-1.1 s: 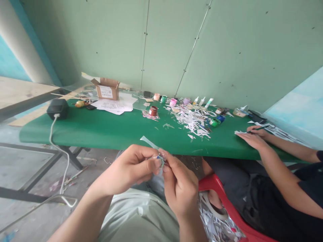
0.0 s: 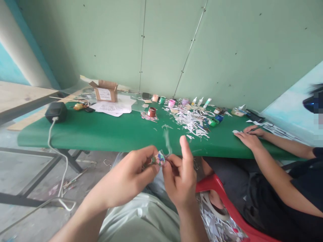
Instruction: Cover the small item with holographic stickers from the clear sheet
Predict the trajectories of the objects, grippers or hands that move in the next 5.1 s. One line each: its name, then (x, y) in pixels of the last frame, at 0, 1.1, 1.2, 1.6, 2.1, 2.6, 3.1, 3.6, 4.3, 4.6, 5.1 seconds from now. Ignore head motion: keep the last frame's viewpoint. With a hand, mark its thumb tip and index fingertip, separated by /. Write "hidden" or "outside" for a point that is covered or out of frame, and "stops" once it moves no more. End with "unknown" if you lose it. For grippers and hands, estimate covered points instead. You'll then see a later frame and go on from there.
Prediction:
small colorful figure cutout with clear film: (159, 159) (156, 161) (154, 162) (152, 158) (149, 159) (149, 159) (153, 148) stops
left hand: (161, 165)/(155, 172) (172, 155)/(164, 170) (170, 155)/(161, 172) (171, 155)/(155, 171) (166, 159)/(151, 171) (168, 164)/(154, 174) (163, 157)/(162, 170) (166, 153)/(163, 167) (172, 154)/(163, 171) (173, 154)/(164, 169) (171, 154)/(161, 171)
right hand: (166, 162)/(175, 138) (174, 160)/(166, 150) (173, 160)/(165, 149) (172, 162)/(171, 140) (169, 166)/(159, 148) (170, 166)/(161, 163) (168, 164)/(159, 162) (169, 164)/(160, 160) (167, 166)/(157, 159) (168, 166)/(157, 159) (167, 163)/(160, 153)

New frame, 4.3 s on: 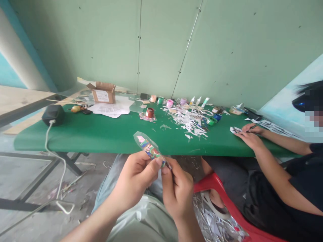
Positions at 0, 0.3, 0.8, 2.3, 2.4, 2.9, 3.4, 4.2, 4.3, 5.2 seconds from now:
left hand: (168, 155)/(159, 173) (168, 155)/(161, 171) (167, 155)/(157, 172) (166, 159)/(157, 176) (164, 161)/(155, 177) (161, 157)/(153, 174) (159, 152)/(151, 173) (163, 156)/(154, 174) (164, 156)/(153, 173) (167, 161)/(157, 177)
right hand: (164, 167)/(154, 160) (165, 167)/(154, 160) (164, 164)/(157, 154) (163, 168)/(156, 155) (162, 168)/(155, 155) (161, 167)/(153, 153) (159, 169)/(151, 157) (161, 170)/(155, 150) (160, 170)/(155, 150) (162, 173)/(156, 155)

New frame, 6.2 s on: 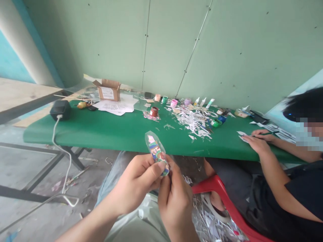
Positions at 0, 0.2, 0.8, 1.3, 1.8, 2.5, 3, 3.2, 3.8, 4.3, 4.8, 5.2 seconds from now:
small colorful figure cutout with clear film: (157, 152) (157, 151) (157, 152) (156, 151) (160, 155) (158, 151) (154, 150) (152, 148) (143, 136) (152, 142) (153, 145) (151, 143)
left hand: (175, 162)/(160, 179) (174, 159)/(156, 177) (172, 159)/(151, 180) (172, 160)/(153, 178) (177, 164)/(159, 179) (164, 159)/(157, 178) (162, 153)/(160, 169) (164, 153)/(156, 169) (155, 139)/(147, 152) (156, 146)/(154, 160) (161, 148)/(156, 164) (157, 148)/(156, 161)
right hand: (168, 172)/(162, 155) (167, 172)/(161, 155) (166, 172)/(161, 155) (166, 171)/(160, 156) (167, 170)/(160, 153) (163, 171)/(155, 159) (163, 170)/(155, 160) (165, 169)/(158, 160) (153, 170)/(148, 161) (163, 162)/(159, 152) (162, 165)/(159, 149) (162, 166)/(158, 150)

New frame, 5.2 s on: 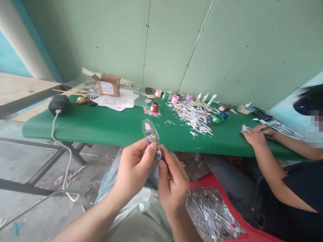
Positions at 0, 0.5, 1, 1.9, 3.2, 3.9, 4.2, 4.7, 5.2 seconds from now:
small colorful figure cutout with clear film: (151, 138) (155, 142) (155, 142) (156, 145) stops
left hand: (157, 143)/(156, 157) (162, 146)/(160, 162) (161, 144)/(159, 159) (165, 147)/(159, 165) (165, 149)/(159, 168) (163, 148)/(158, 166) (163, 147)/(160, 164) (167, 149)/(157, 168) (163, 148)/(158, 167)

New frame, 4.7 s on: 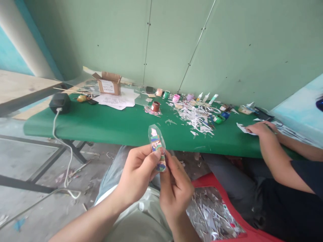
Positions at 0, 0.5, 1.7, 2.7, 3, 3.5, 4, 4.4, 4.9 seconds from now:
small colorful figure cutout with clear film: (157, 147) (158, 146) (159, 147) (159, 150) (158, 149) (161, 152) (160, 153) (158, 151) (160, 153)
left hand: (169, 148)/(159, 167) (164, 147)/(159, 166) (164, 149)/(157, 168) (160, 144)/(157, 160) (159, 143)/(155, 160) (163, 147)/(160, 164) (160, 146)/(159, 163) (159, 144)/(157, 161) (161, 146)/(158, 164)

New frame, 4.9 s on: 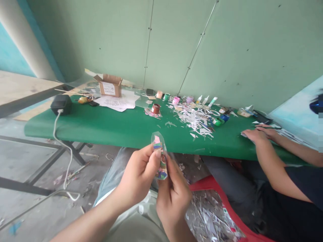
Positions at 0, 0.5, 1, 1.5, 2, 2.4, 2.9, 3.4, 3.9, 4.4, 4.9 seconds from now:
small colorful figure cutout with clear film: (160, 155) (161, 159) (159, 160) (162, 163) (160, 165) (160, 162) (163, 166) (164, 164) (160, 163) (162, 166) (158, 165)
left hand: (161, 148)/(159, 166) (163, 151)/(158, 171) (164, 149)/(156, 171) (165, 153)/(159, 174) (163, 154)/(153, 174) (162, 151)/(156, 172) (166, 157)/(161, 180) (165, 153)/(158, 174) (162, 150)/(157, 171) (162, 151)/(155, 173) (160, 151)/(154, 171)

